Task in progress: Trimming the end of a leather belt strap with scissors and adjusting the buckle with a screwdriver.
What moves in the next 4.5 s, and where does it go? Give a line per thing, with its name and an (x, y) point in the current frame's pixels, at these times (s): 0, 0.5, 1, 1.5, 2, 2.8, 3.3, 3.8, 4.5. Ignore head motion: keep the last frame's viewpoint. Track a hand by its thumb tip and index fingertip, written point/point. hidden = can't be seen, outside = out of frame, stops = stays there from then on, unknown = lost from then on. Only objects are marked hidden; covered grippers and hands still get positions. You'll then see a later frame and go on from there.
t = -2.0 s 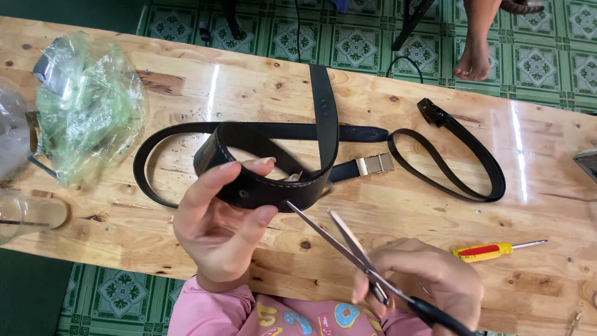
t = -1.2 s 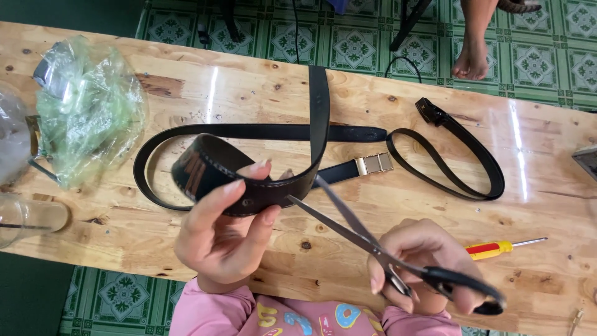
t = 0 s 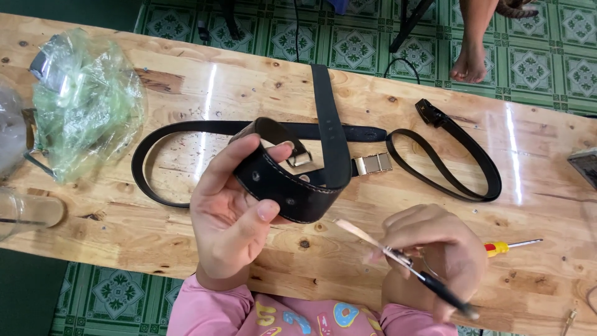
black stitched leather belt with red lettering: (280, 191) (262, 185) (263, 194) (262, 192) (274, 189) (278, 193) (277, 197) (280, 197) (269, 194)
black-handled scissors: (396, 257) (378, 216) (386, 224) (401, 234) (414, 236) (431, 254) (431, 253) (433, 256) (409, 252)
left hand: (272, 203)/(250, 141) (271, 213)/(204, 151) (281, 218)/(213, 172) (269, 220)/(215, 148) (278, 214)/(247, 134) (280, 220)/(249, 139) (282, 224)/(253, 146) (284, 225)/(254, 144) (271, 219)/(241, 143)
right hand: (448, 315)/(371, 259) (396, 228)/(400, 202) (413, 237)/(412, 209) (434, 246)/(432, 223) (459, 333)/(456, 227) (518, 268)/(473, 242) (517, 286)/(473, 242) (517, 276)/(473, 242) (478, 320)/(438, 232)

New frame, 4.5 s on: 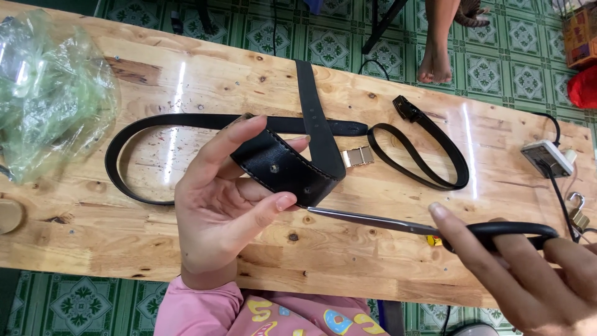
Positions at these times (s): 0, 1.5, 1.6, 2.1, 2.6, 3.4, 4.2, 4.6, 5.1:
black stitched leather belt with red lettering: (289, 174) (301, 178) (300, 179) (301, 187) (298, 185) (281, 139) (281, 174) (283, 178) (280, 181)
black-handled scissors: (415, 228) (425, 227) (426, 229) (431, 234) (428, 234) (427, 221) (412, 229) stops
left hand: (292, 198)/(259, 123) (302, 200)/(268, 161) (302, 203)/(269, 165) (305, 214)/(272, 179) (304, 212)/(273, 187) (280, 179)/(257, 146) (296, 210)/(254, 195) (301, 215)/(257, 200) (300, 216)/(247, 203)
right hand: (481, 281)/(440, 207) (473, 270)/(455, 209) (484, 262)/(457, 210) (474, 257)/(463, 210) (494, 267)/(457, 222) (449, 244)/(452, 208) (439, 252)/(437, 215) (443, 252)/(439, 217) (442, 260)/(448, 221)

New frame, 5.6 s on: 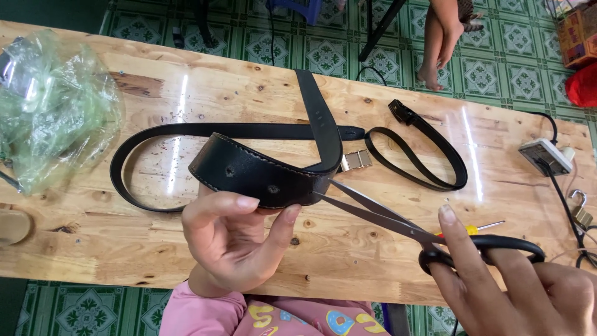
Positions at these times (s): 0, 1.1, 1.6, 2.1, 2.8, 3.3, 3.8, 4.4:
black stitched leather belt with red lettering: (272, 181) (272, 155) (275, 152) (302, 158) (273, 151) (276, 150) (282, 132) (269, 125)
black-handled scissors: (412, 231) (421, 201) (441, 149) (418, 146) (370, 227) (353, 230) (353, 218) (406, 160)
left hand: (294, 211)/(244, 205) (272, 187)/(270, 181) (285, 190)/(277, 176) (294, 190)/(296, 146) (276, 182)/(261, 153) (279, 186)/(269, 161) (297, 165)/(314, 148) (259, 147)/(223, 121)
right hand: (433, 251)/(449, 220) (407, 222)/(428, 186) (394, 180)/(397, 161) (361, 188)/(368, 161) (421, 275)/(342, 259) (401, 283)/(328, 259) (366, 271)/(328, 234) (380, 180)/(395, 156)

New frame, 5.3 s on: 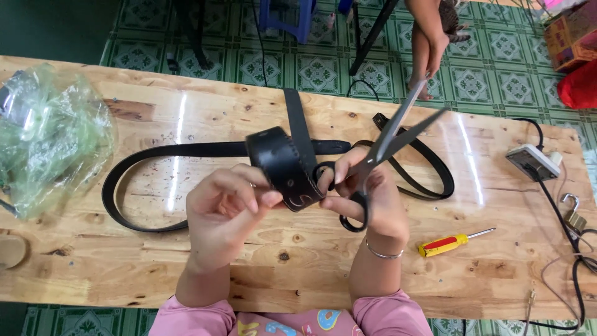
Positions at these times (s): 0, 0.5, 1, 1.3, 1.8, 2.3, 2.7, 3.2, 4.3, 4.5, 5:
black stitched leather belt with red lettering: (285, 171) (349, 146) (345, 154) (298, 147) (245, 192) (243, 189) (224, 187) (220, 179) (235, 161) (233, 166) (221, 162)
black-handled scissors: (370, 161) (433, 149) (417, 150) (419, 149) (369, 170) (466, 167) (445, 173) (350, 201) (327, 189) (311, 206) (304, 208)
left hand: (272, 197)/(250, 204) (274, 191)/(270, 181) (321, 222)/(327, 205) (299, 205)/(293, 219) (192, 174)/(209, 142) (250, 208)/(209, 161) (221, 203)/(171, 156) (215, 194)/(176, 152) (262, 187)/(235, 134) (260, 189)/(233, 138) (250, 184)/(218, 135)
right hand: (321, 202)/(341, 180) (369, 193)/(393, 170) (364, 189)/(382, 172) (360, 170)/(373, 160) (316, 215)/(332, 187) (404, 163)/(410, 156) (391, 187)/(412, 165) (335, 227)/(351, 193) (313, 223)/(315, 202) (300, 236)/(307, 213) (294, 238)/(304, 214)

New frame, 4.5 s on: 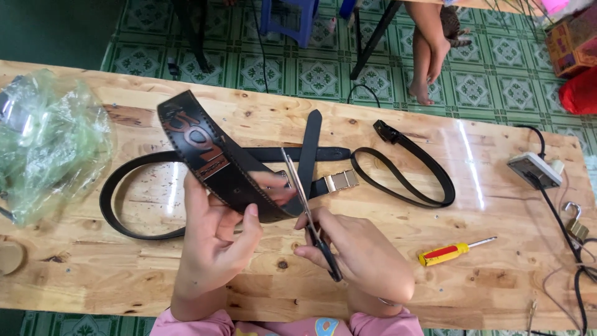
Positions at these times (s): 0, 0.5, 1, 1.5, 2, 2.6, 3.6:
black stitched leather belt with red lettering: (229, 182) (217, 178) (244, 167) (218, 156) (218, 184) (241, 199) (264, 178)
black-handled scissors: (309, 219) (302, 221) (346, 184) (343, 249) (320, 260) (331, 255) (332, 261)
left hand: (256, 206)/(229, 153) (246, 199)/(213, 150) (249, 184)/(215, 131) (246, 194)/(174, 135) (259, 210)/(169, 178) (270, 217)/(228, 190) (269, 215)/(229, 147)
right hand: (297, 251)/(304, 226) (291, 252)/(302, 227) (351, 215)/(351, 182) (391, 309)/(323, 272) (372, 316)/(306, 282) (387, 308)/(317, 286) (370, 324)/(320, 278)

